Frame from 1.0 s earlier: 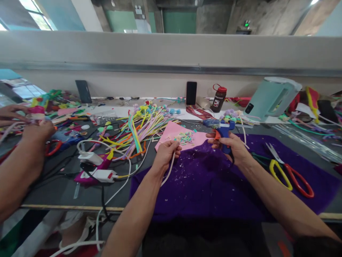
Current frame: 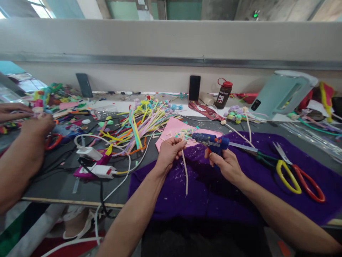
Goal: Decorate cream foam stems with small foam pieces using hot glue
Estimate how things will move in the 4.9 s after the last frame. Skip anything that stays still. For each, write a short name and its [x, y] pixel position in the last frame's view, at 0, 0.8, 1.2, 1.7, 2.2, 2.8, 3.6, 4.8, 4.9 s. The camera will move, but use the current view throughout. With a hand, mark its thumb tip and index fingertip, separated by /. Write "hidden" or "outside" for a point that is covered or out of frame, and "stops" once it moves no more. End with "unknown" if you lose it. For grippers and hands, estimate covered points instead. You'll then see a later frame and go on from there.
cream stem with flower bud: [184, 163] [183, 166] [183, 166] [183, 166] [183, 166] [183, 166] [183, 166] [187, 172] [186, 174]
blue hot glue gun: [213, 143] [211, 146] [210, 146] [208, 146] [209, 146] [208, 147] [210, 148] [208, 137] [208, 137]
left hand: [186, 141]/[184, 144] [187, 142]/[184, 145] [187, 143]/[185, 145] [188, 143]/[184, 146] [187, 144]/[184, 146] [186, 143]/[183, 146] [186, 144]/[184, 147] [189, 143]/[188, 152] [190, 144]/[189, 152]
right hand: [211, 154]/[208, 156] [208, 157]/[209, 161] [208, 158]/[209, 162] [206, 159]/[210, 166] [206, 158]/[211, 165] [206, 160]/[210, 164] [207, 161]/[208, 163] [211, 145]/[207, 142] [201, 150]/[198, 145]

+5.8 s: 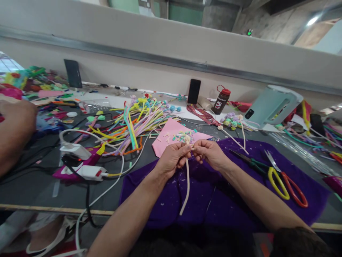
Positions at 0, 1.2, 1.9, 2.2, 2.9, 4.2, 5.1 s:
cream stem with flower bud: [188, 176] [176, 175] [174, 179] [175, 179] [174, 180] [176, 177] [181, 173]
left hand: [192, 146]/[189, 153] [193, 155]/[191, 160] [194, 160]/[193, 162] [195, 161]/[193, 163] [196, 157]/[193, 164] [194, 150]/[192, 155] [194, 148]/[194, 154]
right hand: [196, 150]/[196, 151] [207, 146]/[205, 147] [203, 152]/[202, 155] [202, 154]/[201, 157] [201, 155]/[199, 156] [198, 155]/[194, 143] [198, 157]/[194, 147]

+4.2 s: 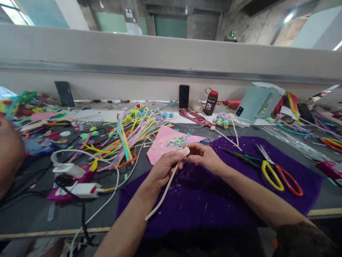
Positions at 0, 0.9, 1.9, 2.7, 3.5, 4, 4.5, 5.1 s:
cream stem with flower bud: [169, 184] [173, 179] [184, 180] [189, 182] [188, 183] [188, 180] stops
left hand: [185, 155]/[184, 160] [184, 154]/[186, 159] [185, 154]/[185, 157] [181, 151]/[180, 150] [181, 151]/[179, 153] [184, 153]/[184, 156] stops
right hand: [188, 160]/[184, 149] [188, 162]/[185, 152] [185, 158]/[187, 161] [184, 163]/[187, 165] [184, 163]/[187, 164] [186, 158]/[188, 160] [186, 157]/[187, 159] [186, 157]/[185, 157]

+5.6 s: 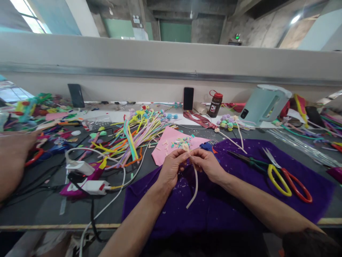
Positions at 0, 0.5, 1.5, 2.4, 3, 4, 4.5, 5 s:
cream stem with flower bud: [196, 177] [196, 177] [170, 181] [173, 191] [174, 184] [183, 162] [179, 166] [179, 168]
scissors with red and yellow handles: [282, 174] [282, 174] [282, 174] [282, 174] [282, 174] [281, 169] [284, 172] [246, 141]
left hand: [190, 154]/[188, 155] [189, 154]/[188, 156] [189, 155]/[190, 159] [198, 164]/[196, 169] [193, 159]/[193, 160] [194, 158]/[193, 156] [193, 159]/[194, 162] [195, 163]/[193, 168]
right hand: [190, 157]/[190, 159] [190, 158]/[191, 161] [200, 148]/[196, 146] [198, 156]/[197, 159] [217, 134]/[212, 136] [286, 171]/[289, 169] [295, 178]/[295, 168] [239, 159]/[233, 131]

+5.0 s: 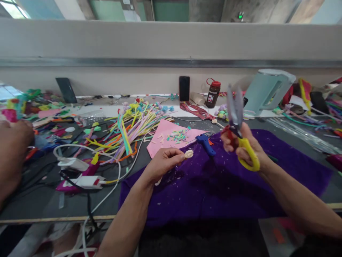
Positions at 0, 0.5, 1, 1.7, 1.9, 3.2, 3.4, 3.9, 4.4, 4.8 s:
cream stem with flower bud: [171, 163] [175, 165] [175, 167] stops
scissors with red and yellow handles: [239, 133] [222, 161] [223, 165] stops
left hand: [187, 157]/[186, 162] [190, 161]/[188, 164] [190, 164]/[190, 165] [188, 170]/[190, 167] [189, 170]/[191, 167] [186, 171]/[190, 169] [185, 169]/[189, 169] [187, 167]/[188, 168] [190, 167]/[191, 165] [187, 168]/[190, 165]
right hand: [232, 152]/[227, 123] [223, 176]/[208, 154] [223, 183]/[208, 158] [222, 183]/[207, 163] [223, 183]/[208, 163] [222, 182]/[207, 163] [222, 181]/[208, 163] [224, 182]/[210, 161] [223, 184]/[208, 162] [222, 183]/[207, 162]

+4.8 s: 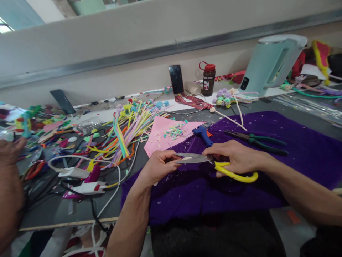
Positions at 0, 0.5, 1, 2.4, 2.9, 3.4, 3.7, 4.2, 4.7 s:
scissors with red and yellow handles: [216, 161] [216, 161] [216, 158] [219, 163] [219, 162] [219, 161] [218, 161] [218, 161] [220, 149]
left hand: [181, 166]/[184, 162] [178, 165]/[182, 164] [181, 162]/[183, 162] [182, 165]/[181, 168] [180, 167]/[180, 169] [178, 167]/[180, 168] [177, 167]/[180, 168] [178, 166]/[181, 167] [179, 159]/[178, 163]
right hand: [219, 179]/[203, 157] [218, 177]/[203, 157] [217, 172]/[204, 153] [223, 181]/[206, 159] [222, 176]/[206, 159] [221, 175]/[206, 158] [221, 175]/[205, 158] [220, 173]/[205, 158] [219, 161]/[208, 145]

